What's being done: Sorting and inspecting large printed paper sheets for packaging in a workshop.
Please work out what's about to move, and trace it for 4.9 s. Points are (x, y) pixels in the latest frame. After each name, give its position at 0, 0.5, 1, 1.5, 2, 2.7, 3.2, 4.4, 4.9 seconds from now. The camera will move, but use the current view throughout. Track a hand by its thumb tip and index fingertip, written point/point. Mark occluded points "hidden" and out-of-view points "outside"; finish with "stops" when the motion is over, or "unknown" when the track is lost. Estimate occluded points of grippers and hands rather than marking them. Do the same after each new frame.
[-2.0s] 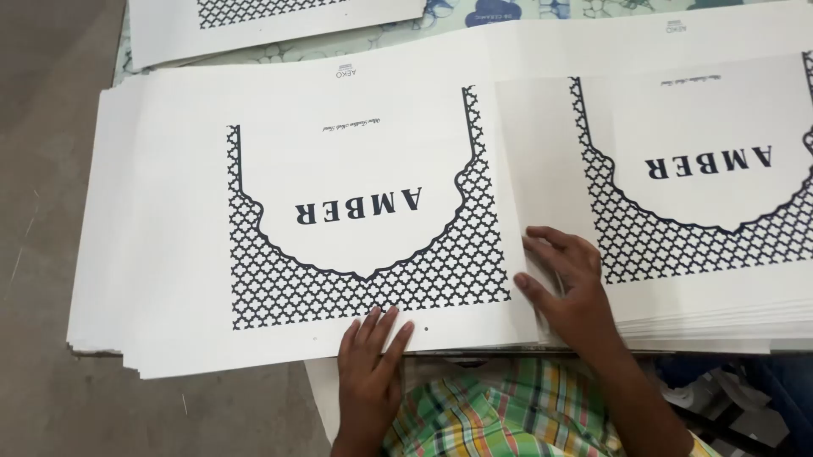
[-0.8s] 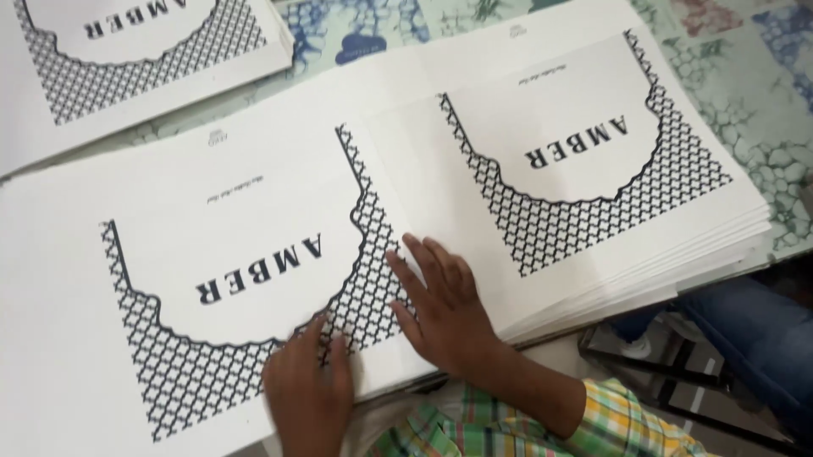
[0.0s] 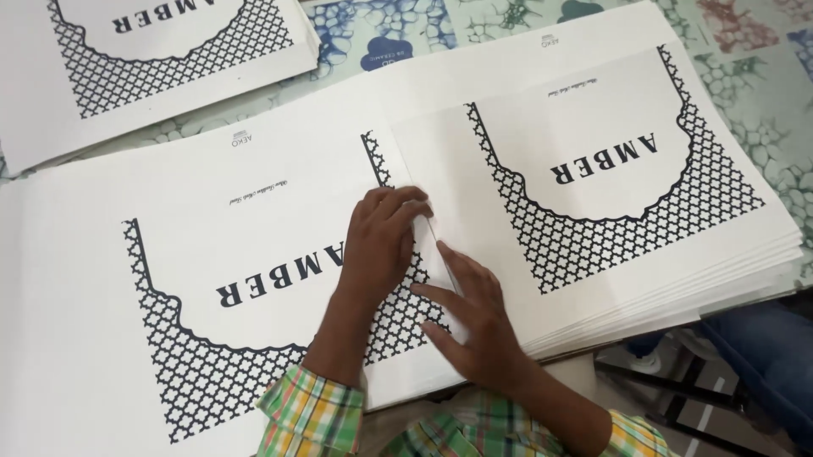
white AMBER printed sheet: (241, 279) (242, 277) (237, 276) (238, 278) (239, 277) (241, 280) (234, 283) (242, 275) (224, 268)
left hand: (408, 229)/(426, 212) (370, 214)/(389, 175) (408, 226)/(428, 213) (416, 207)/(398, 165) (415, 207)/(396, 165) (414, 206)/(396, 166) (408, 203)/(388, 166) (401, 198)/(392, 169) (382, 192)/(389, 160)
right hand: (425, 327)/(417, 286) (461, 291)/(451, 265) (459, 292)/(451, 267) (441, 299)/(435, 276) (437, 296)/(434, 274) (455, 291)/(458, 251) (447, 289)/(452, 246) (430, 282)/(447, 229) (420, 295)/(410, 264)

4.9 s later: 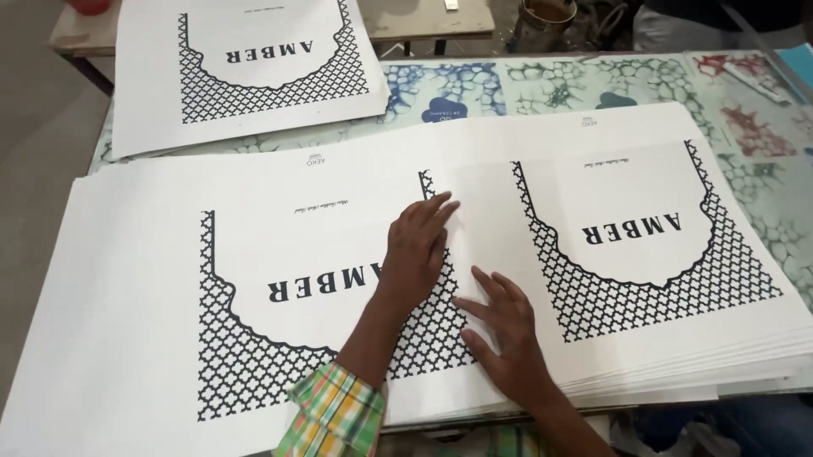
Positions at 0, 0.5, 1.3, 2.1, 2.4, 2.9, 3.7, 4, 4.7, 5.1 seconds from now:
left hand: (440, 233)/(451, 205) (392, 240)/(398, 219) (454, 245)/(454, 237) (454, 249)/(455, 233) (448, 241)/(445, 224) (440, 243)/(441, 239) (440, 234)/(431, 217) (465, 238)/(451, 197) (440, 164)/(417, 132) (451, 278)/(442, 233)
right hand: (462, 334)/(456, 303) (489, 316)/(471, 293) (489, 321)/(484, 285) (501, 317)/(488, 285) (496, 316)/(492, 284) (494, 311)/(490, 281) (488, 312)/(486, 283) (476, 322)/(470, 288) (482, 328)/(465, 284) (473, 319)/(463, 285)

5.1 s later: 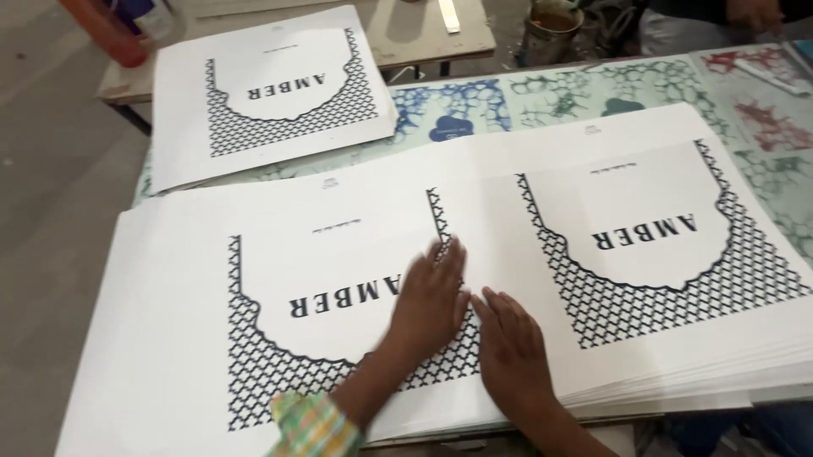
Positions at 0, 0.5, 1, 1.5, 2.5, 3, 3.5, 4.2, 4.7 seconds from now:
white AMBER printed sheet: hidden hidden (328, 23) (328, 23) (270, 86) (252, 105) (369, 145) (627, 233) (586, 266)
left hand: (466, 293)/(457, 249) (463, 359)/(443, 315) (391, 351)/(323, 325) (394, 219)/(382, 208) (379, 158)/(375, 162) (385, 174)/(374, 170) (374, 167)/(373, 156) (376, 195)/(376, 176) (419, 240)/(418, 205)
right hand: (488, 335)/(478, 300) (470, 342)/(480, 301) stops

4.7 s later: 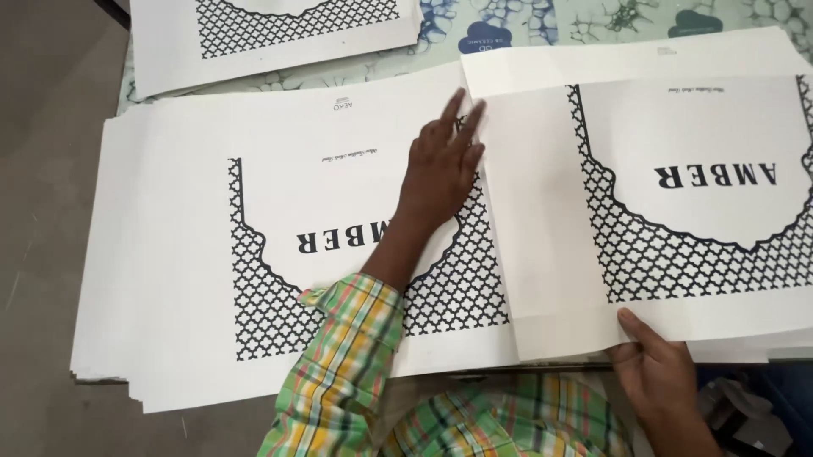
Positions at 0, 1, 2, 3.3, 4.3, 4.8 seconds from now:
white AMBER printed sheet: (686, 178) (676, 167) (666, 169) (675, 169) stops
left hand: (477, 146)/(477, 103) (480, 152)/(472, 115) (486, 156)/(474, 119) (492, 157)/(479, 118) (492, 130)/(477, 89) (496, 121)/(478, 79)
right hand: (626, 311)/(629, 288) (653, 312)/(641, 308) (606, 360)/(614, 354) (540, 361)/(531, 336) (541, 365)/(535, 319) (541, 365)/(533, 321)

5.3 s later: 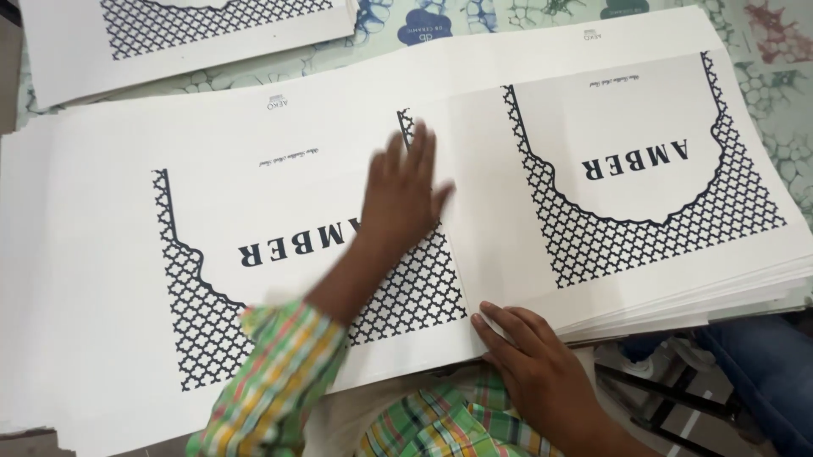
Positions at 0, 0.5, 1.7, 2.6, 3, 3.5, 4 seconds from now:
white AMBER printed sheet: (191, 25) (191, 25) hidden hidden (183, 40) (189, 8) (214, 192)
left hand: (449, 185)/(426, 131) (468, 318)/(432, 254) (444, 303)/(423, 250) (463, 322)/(423, 249) (282, 73)/(257, 41) (174, 38)/(177, 32) (279, 328)/(299, 292)
right hand: (489, 358)/(478, 317) (444, 213)/(438, 167) (472, 368)/(469, 277) (465, 367)/(465, 283) (465, 373)/(469, 290) (464, 374)/(471, 292) (493, 339)/(485, 268)

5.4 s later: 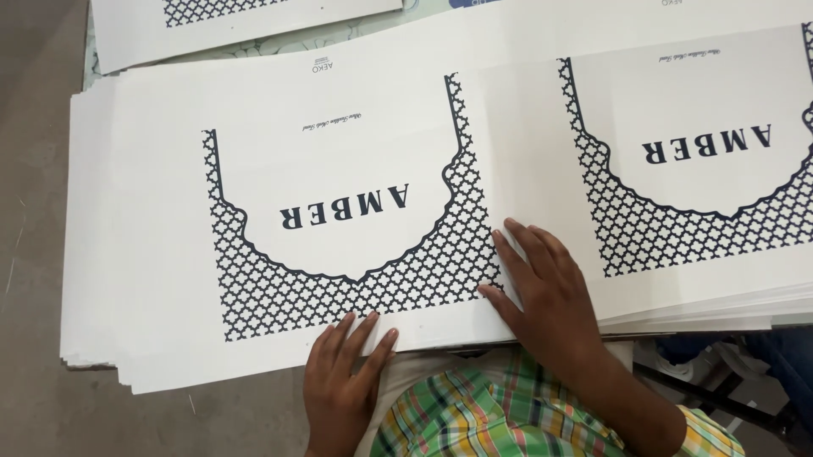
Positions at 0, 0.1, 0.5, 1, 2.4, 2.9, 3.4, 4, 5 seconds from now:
white AMBER printed sheet: hidden hidden hidden hidden hidden outside outside outside (672, 149)
left hand: (387, 354)/(391, 330) (384, 354)/(390, 331) (389, 353)/(389, 331) (485, 171)/(479, 122) (478, 144)/(474, 115) (399, 81)/(408, 75) (378, 75)/(408, 73) (427, 101)/(431, 91) (456, 92)/(435, 49)
right hand: (485, 290)/(499, 233) (485, 290)/(499, 233) (485, 288)/(499, 235) (490, 282)/(503, 233) (494, 278)/(497, 232) (437, 51)/outside outside (603, 5)/outside (611, 282)/(608, 268)

